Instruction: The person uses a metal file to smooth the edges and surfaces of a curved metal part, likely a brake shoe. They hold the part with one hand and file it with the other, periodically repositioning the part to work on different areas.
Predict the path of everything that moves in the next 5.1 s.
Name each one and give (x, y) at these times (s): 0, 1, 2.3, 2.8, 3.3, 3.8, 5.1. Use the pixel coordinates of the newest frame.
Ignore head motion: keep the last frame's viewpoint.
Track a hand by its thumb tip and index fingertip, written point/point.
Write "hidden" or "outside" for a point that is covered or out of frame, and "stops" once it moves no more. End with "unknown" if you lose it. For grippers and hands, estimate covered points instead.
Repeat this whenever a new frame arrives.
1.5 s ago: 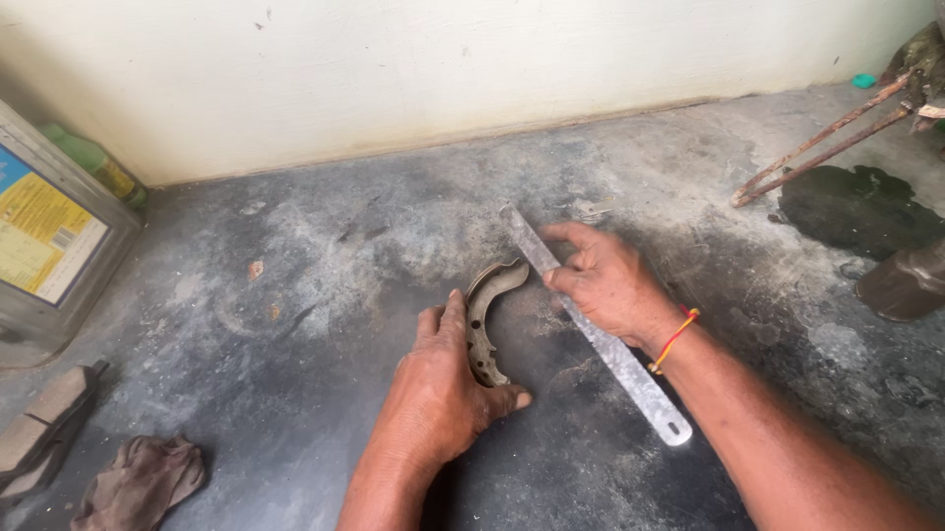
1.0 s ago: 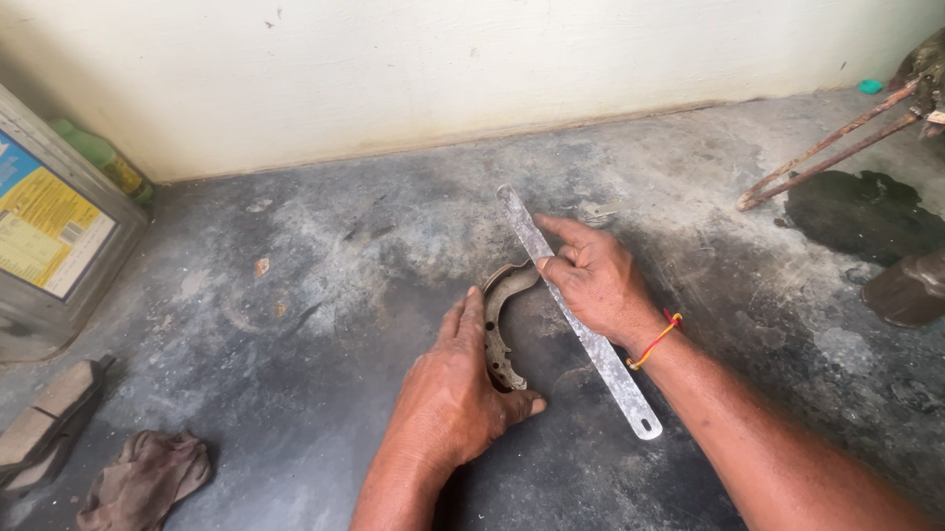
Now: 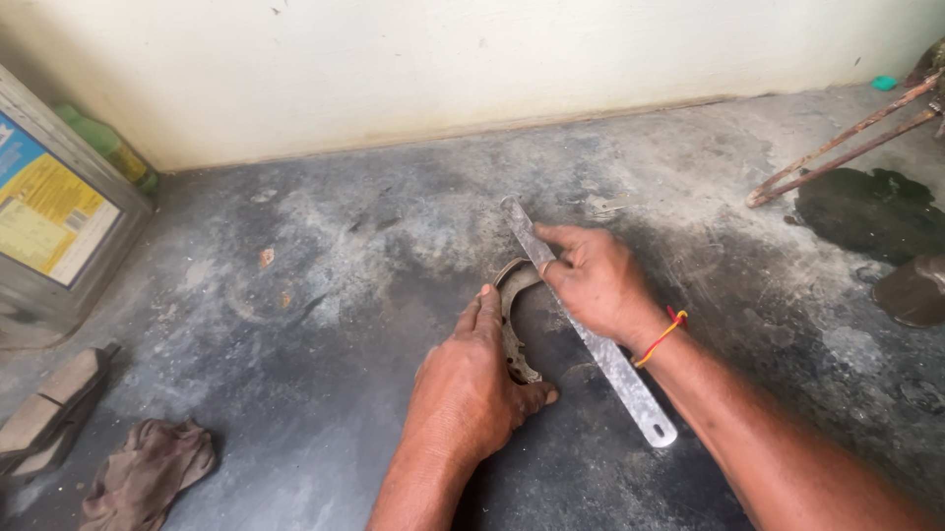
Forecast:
long flat metal file blade: (585, 322) (563, 339) (586, 323) (572, 324) (569, 356) (565, 344) (569, 358)
left hand: (549, 407)/(480, 282) (550, 408)/(480, 281) (546, 398)/(481, 278) (549, 395)/(477, 288) (542, 387)/(491, 292) (547, 370)/(493, 306) (530, 359)/(498, 296)
right hand: (554, 273)/(548, 238) (522, 291)/(504, 252) (541, 262)/(537, 220) (520, 271)/(513, 237) (520, 309)/(501, 271) (530, 300)/(509, 259) (505, 304)/(480, 258)

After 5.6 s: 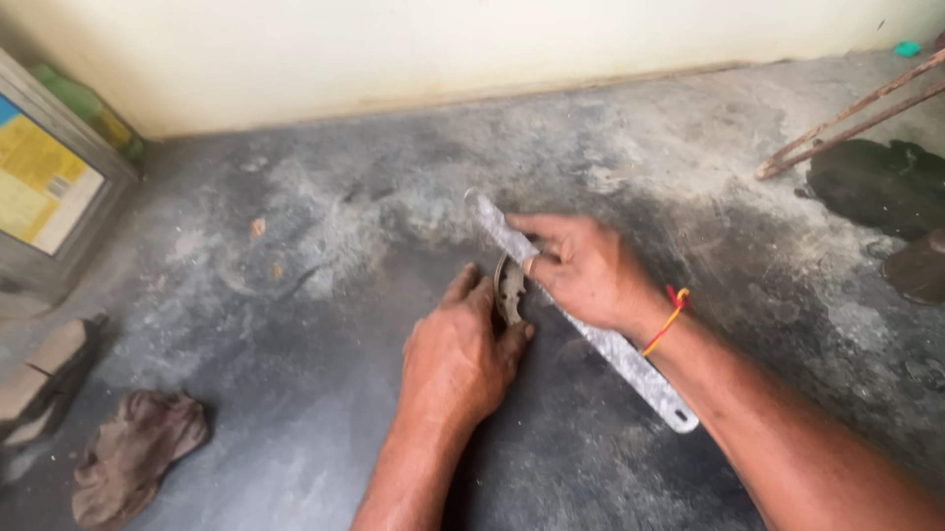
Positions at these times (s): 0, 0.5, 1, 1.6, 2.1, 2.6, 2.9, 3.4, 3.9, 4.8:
curved metal brake shoe: (509, 268) (535, 239) (510, 294) (546, 241) (546, 245) (548, 250) (545, 249) (555, 244) (571, 237) (570, 235)
long flat metal file blade: (576, 311) (568, 342) (571, 337) (573, 354) (571, 359) (573, 355) (571, 358) (570, 349) (567, 328) (571, 336)
left hand: (522, 333)/(492, 272) (524, 333)/(496, 297) (521, 328)/(499, 286) (516, 328)/(504, 293) (516, 325)/(503, 310) (522, 320)/(504, 304) (514, 322)/(499, 312) (522, 312)/(504, 288) (524, 313)/(499, 287) (519, 311)/(497, 283)
right hand: (527, 263)/(512, 224) (525, 293)/(500, 251) (528, 282)/(507, 237) (529, 300)/(504, 267) (527, 305)/(505, 263) (538, 312)/(516, 271) (526, 311)/(501, 265) (529, 297)/(503, 245) (524, 273)/(508, 223) (537, 288)/(520, 247)

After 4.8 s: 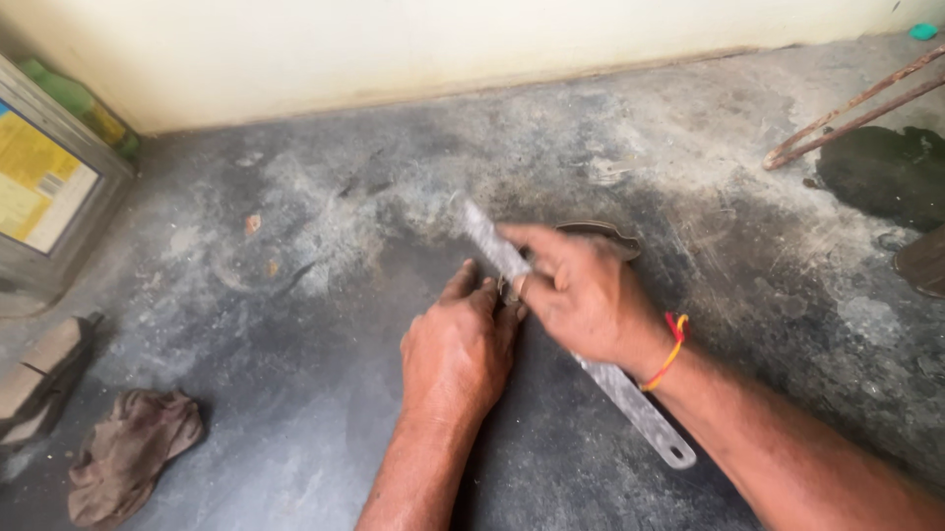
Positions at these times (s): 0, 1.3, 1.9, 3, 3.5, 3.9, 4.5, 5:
curved metal brake shoe: (567, 230) (553, 244) (559, 243) (533, 266) (547, 252) (546, 253) (527, 277) (525, 288)
long flat metal file blade: (569, 333) (706, 254) (844, 120) (601, 103) (682, 115) (676, 100) (614, 111) (604, 123)
left hand: (515, 309)/(493, 280) (525, 313)/(497, 297) (530, 315)/(498, 298) (509, 272)/(509, 294) (542, 324)/(484, 262) (544, 314)/(508, 281) (543, 312)/(509, 280) (544, 314)/(514, 297)
right hand: (534, 284)/(516, 242) (658, 165)/(613, 136) (753, 136)/(666, 124) (584, 216)/(551, 220) (573, 198)/(575, 197) (565, 202)/(571, 189) (526, 239)/(533, 223) (534, 241)/(534, 231)

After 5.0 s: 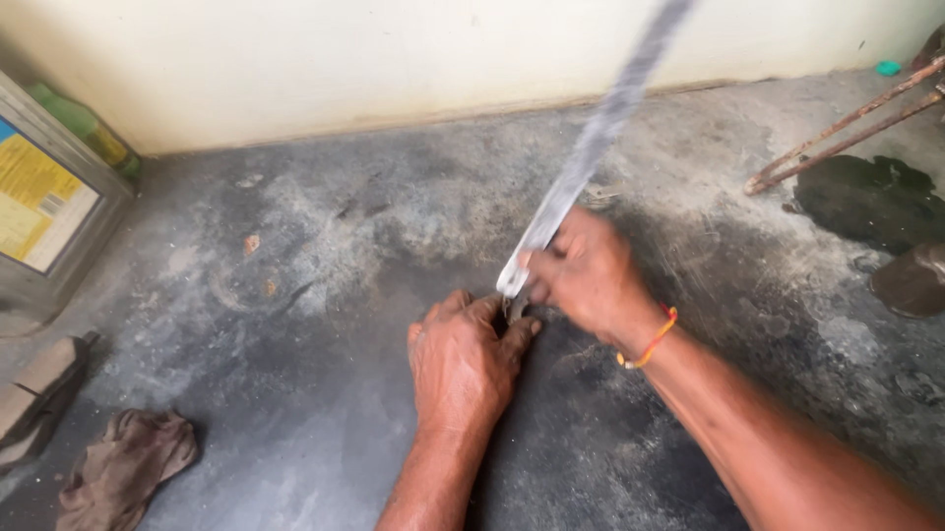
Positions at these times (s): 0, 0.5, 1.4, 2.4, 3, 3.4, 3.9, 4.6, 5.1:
long flat metal file blade: (594, 143) (564, 146) (593, 149) (586, 160) (584, 158) (599, 148) (573, 148) (547, 140) (553, 148)
left hand: (537, 328)/(507, 311) (535, 327)/(500, 328) (535, 333)/(503, 317) (530, 329)/(493, 325) (527, 328)/(495, 322) (530, 330)/(496, 316) stops
right hand: (526, 257)/(527, 247) (512, 261)/(518, 262) (517, 259)/(518, 254) (514, 271)/(514, 265) (516, 269)/(519, 266) (521, 254)/(521, 248) (521, 259)/(524, 256) (509, 264)/(524, 274) (505, 271)/(519, 282)

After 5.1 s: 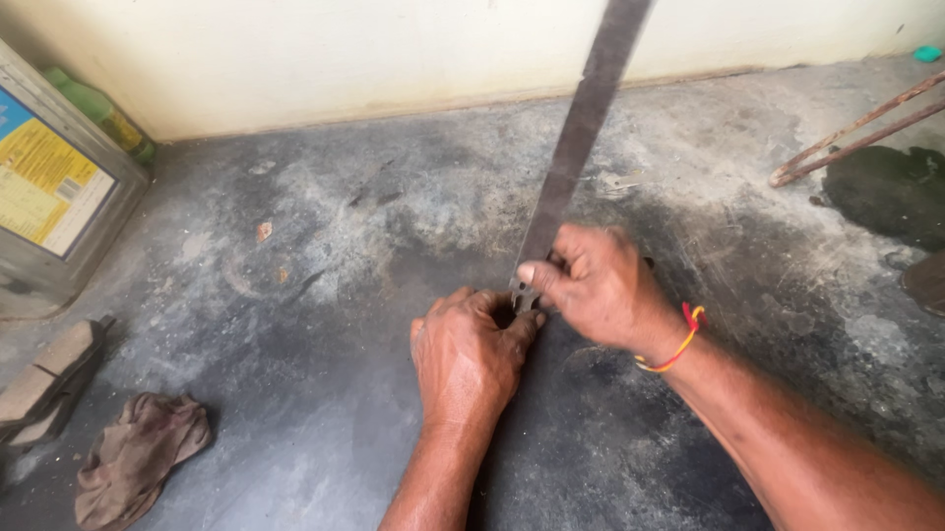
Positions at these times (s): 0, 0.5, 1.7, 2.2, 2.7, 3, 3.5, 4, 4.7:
curved metal brake shoe: (526, 296) (529, 296) (538, 280) (530, 293) (530, 292) (550, 267) (542, 292) (574, 262) (549, 284)
long flat metal file blade: (576, 140) (582, 147) (629, 125) (589, 130) (591, 130) (629, 112) (591, 124) (711, 92) (610, 120)
left hand: (539, 319)/(510, 308) (538, 317)/(514, 306) (541, 314)/(510, 307) (548, 312)/(512, 309) (546, 312)/(516, 293) (544, 314)/(516, 293) (563, 327)/(522, 310) (570, 338)/(529, 318) (571, 355)/(536, 285)
right hand: (523, 265)/(537, 277) (538, 279)/(534, 274) (545, 239)/(543, 244) (527, 263)/(538, 268) (523, 255)/(534, 261) (553, 235)/(566, 245) (535, 254)/(538, 258) (597, 204)/(602, 205) (551, 246)/(552, 252)

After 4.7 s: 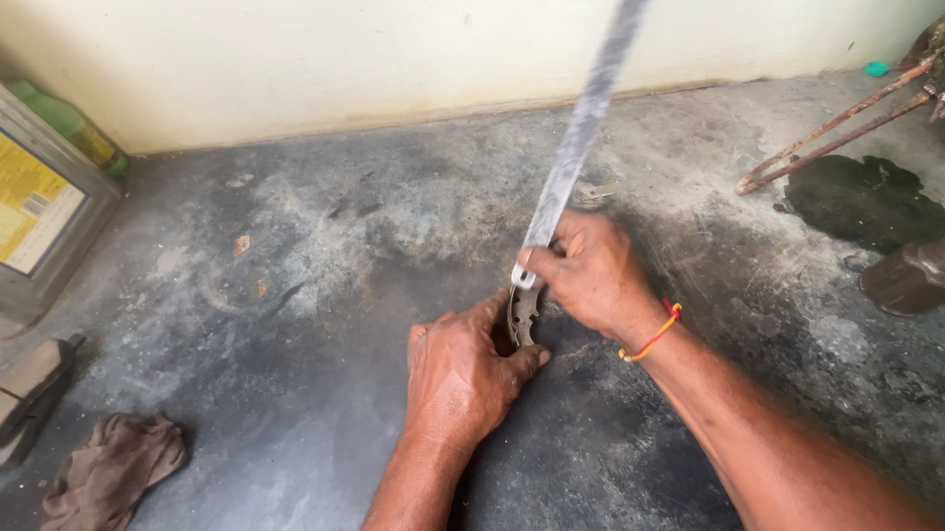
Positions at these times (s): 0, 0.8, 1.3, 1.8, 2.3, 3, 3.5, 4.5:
curved metal brake shoe: (526, 292) (527, 294) (529, 296) (527, 288) (552, 276) stops
long flat metal file blade: (580, 131) (584, 132) (580, 140) (592, 133) (666, 113) (620, 117) (632, 113) (630, 120)
left hand: (549, 361)/(513, 294) (549, 356)/(516, 331) (547, 349)/(517, 327) (546, 352)/(510, 320) (564, 365)/(552, 328) stops
right hand: (527, 255)/(529, 260) (525, 253)/(526, 257) (521, 257)/(520, 261) (535, 256)/(532, 257) (571, 224)/(567, 225) (546, 225)/(544, 232) (559, 233)/(561, 239) (552, 234)/(553, 244)

